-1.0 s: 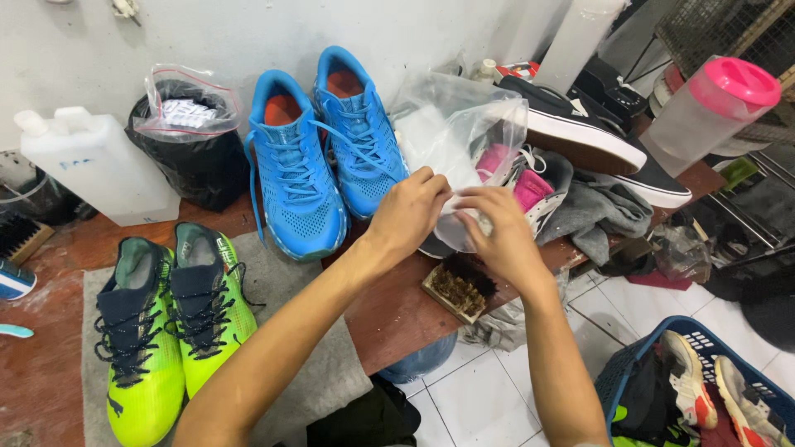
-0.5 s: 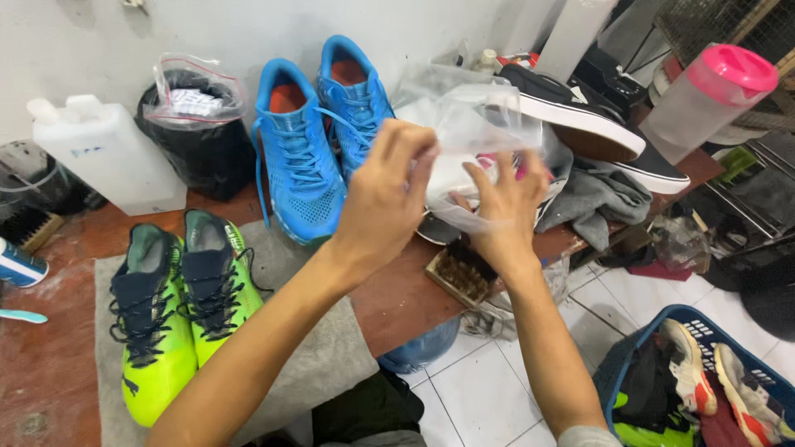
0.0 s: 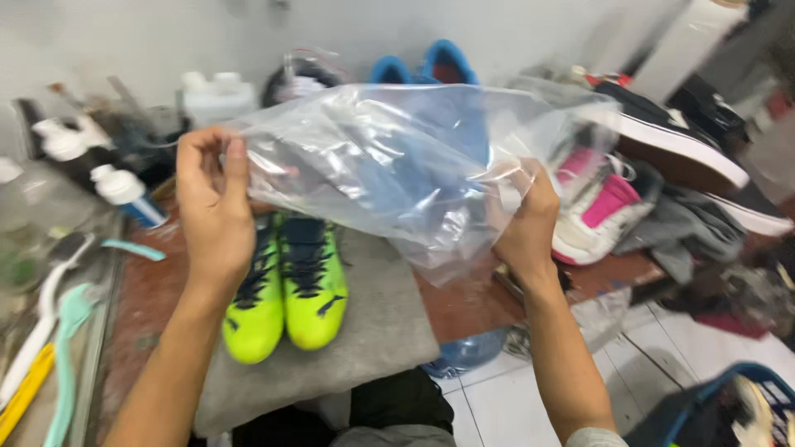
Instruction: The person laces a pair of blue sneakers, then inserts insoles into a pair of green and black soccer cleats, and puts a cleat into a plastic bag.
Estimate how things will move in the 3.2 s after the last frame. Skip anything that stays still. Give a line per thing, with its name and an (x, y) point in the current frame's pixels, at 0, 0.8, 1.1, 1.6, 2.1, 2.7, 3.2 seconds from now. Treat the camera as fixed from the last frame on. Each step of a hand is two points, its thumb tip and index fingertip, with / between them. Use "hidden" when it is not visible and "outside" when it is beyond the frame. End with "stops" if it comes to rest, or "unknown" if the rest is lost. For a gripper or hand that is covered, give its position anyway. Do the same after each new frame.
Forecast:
clear plastic zip bag: (391, 168) (183, 249) (198, 243) (211, 264) (225, 276) (210, 278) (231, 268)
left hand: (237, 144)/(234, 140) (242, 321)/(226, 285) (241, 291)/(248, 271) (263, 289)/(238, 296) (248, 277)/(238, 258) (213, 284)/(232, 267) (197, 271)/(206, 228)
right hand: (485, 183)/(488, 176) (242, 229)/(234, 196) (271, 219)/(274, 191) (278, 268)/(279, 271) (259, 275)/(263, 266) (258, 281)/(268, 304) (257, 259)/(256, 214)

